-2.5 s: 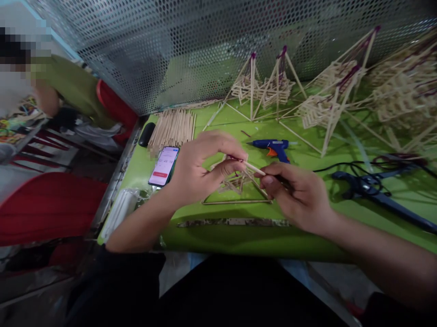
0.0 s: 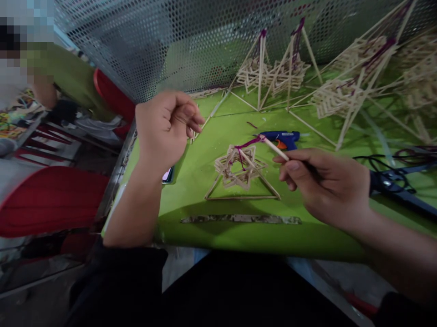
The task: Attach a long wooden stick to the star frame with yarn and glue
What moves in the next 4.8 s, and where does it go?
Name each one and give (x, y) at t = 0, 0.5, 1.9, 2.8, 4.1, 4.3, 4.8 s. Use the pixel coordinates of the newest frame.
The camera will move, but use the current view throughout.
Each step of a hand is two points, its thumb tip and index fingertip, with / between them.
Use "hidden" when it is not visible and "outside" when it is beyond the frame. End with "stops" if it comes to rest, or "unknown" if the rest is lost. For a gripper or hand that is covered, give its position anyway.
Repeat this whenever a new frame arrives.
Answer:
left hand: (200, 96)/(197, 115) (184, 89)/(164, 107) (195, 118)/(187, 116) (194, 110)/(184, 111) (255, 157)/(251, 156) (253, 158)/(251, 160) (252, 155)/(248, 158)

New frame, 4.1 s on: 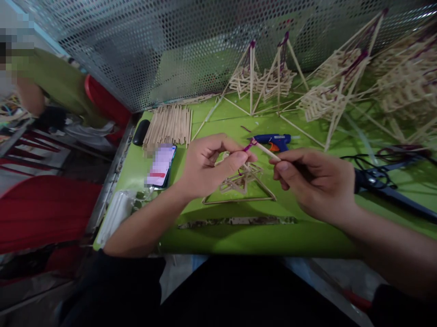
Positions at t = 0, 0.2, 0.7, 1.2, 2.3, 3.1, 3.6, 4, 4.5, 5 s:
long wooden stick: (279, 160) (278, 160) (279, 159) (281, 162) (277, 168) (276, 170) stops
right hand: (274, 164)/(269, 168) (276, 163)/(270, 168) (276, 163)/(272, 168) (281, 162)/(276, 170) (272, 174)/(277, 182) (271, 175)/(276, 186) (265, 177)/(277, 176) (266, 179)/(278, 178) (270, 175)/(278, 184) (270, 176)/(273, 182)

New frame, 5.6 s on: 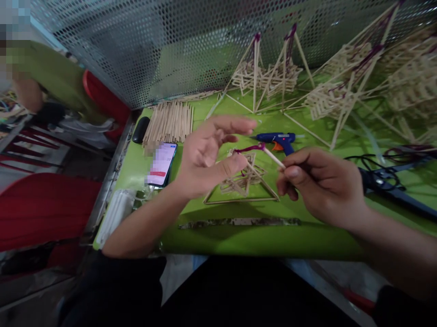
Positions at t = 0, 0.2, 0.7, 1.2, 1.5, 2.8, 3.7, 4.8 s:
long wooden stick: (283, 167) (281, 171) (282, 174) (282, 174) (286, 169) (288, 177) (267, 186) (190, 129)
wooden stick star frame: (242, 179) (242, 179) (242, 179) (242, 179) (242, 179) (242, 179) (242, 179) (237, 164)
purple yarn: (251, 148) (249, 153) (255, 159) (247, 156) (252, 154) hidden (247, 145) (230, 129)
left hand: (248, 169)/(253, 132) (255, 166)/(259, 146) (258, 169)/(258, 160) (256, 169)/(256, 146) (257, 164)/(259, 139) (267, 167)/(262, 167) (278, 189)/(266, 198) (173, 141)/(175, 130)
right hand: (279, 174)/(282, 175) (273, 181)/(280, 180) (277, 176)/(280, 181) (280, 175)/(283, 181) (284, 171)/(288, 176) unknown

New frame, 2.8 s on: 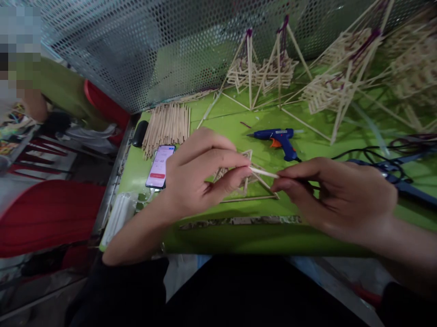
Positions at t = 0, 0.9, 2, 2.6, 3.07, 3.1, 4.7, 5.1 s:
long wooden stick: (276, 176) (260, 185) (183, 131) (191, 133) (190, 141) (189, 141) (184, 127) (183, 127)
wooden stick star frame: (239, 180) (239, 180) (234, 163) (232, 170) (228, 158) stops
blue hot glue gun: (279, 136) (279, 136) (279, 136) (279, 136) (278, 139) (279, 138) hidden (282, 150)
purple yarn: hidden (238, 144) (223, 129) (228, 132) (229, 141) (229, 140) (229, 116) (225, 117)
left hand: (254, 167)/(251, 167) (271, 188)/(260, 197) (166, 145)/(169, 133) (170, 149)/(170, 137) (168, 151)/(168, 139) (168, 151)/(168, 140) (160, 146)/(155, 139) (158, 147)/(156, 138)

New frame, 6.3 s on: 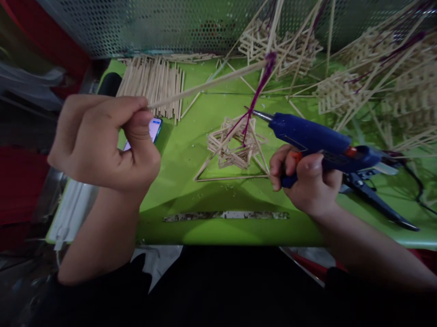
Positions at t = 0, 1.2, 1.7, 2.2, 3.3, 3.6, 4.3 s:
blue hot glue gun: (320, 144) (322, 151) (354, 151) (321, 132) (312, 165) (312, 163) (307, 168)
left hand: (146, 115)/(137, 102) (138, 128)/(136, 100) unknown
right hand: (303, 154)/(287, 175) (303, 168)/(281, 162) (347, 172)/(294, 155) (278, 145)/(285, 145) (284, 186)/(279, 165) (284, 184)/(279, 176) (270, 191)/(279, 167)

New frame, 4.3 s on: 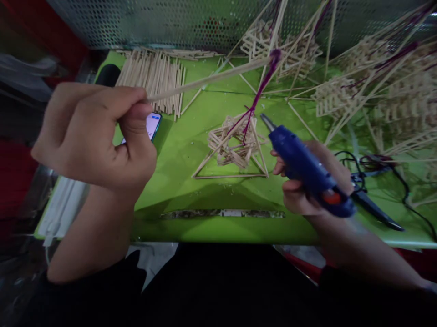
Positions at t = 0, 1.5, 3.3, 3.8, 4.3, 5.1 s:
long wooden stick: (193, 85) (190, 85) (187, 86) (185, 84) (177, 87) (166, 94)
wooden stick star frame: (233, 145) (233, 145) (233, 145) (233, 145) (226, 164) (223, 168)
blue hot glue gun: (306, 167) (285, 169) hidden (296, 140) (280, 188) (314, 166)
purple yarn: (262, 87) (261, 87) (260, 86) (260, 84) (244, 107) (232, 117)
left hand: (147, 125)/(139, 90) (134, 139)/(126, 92) (134, 113)/(129, 91) (142, 127)/(131, 103) (125, 109)/(124, 88) (112, 108)/(110, 89)
right hand: (268, 189)/(278, 166) (262, 172)/(284, 180) unknown

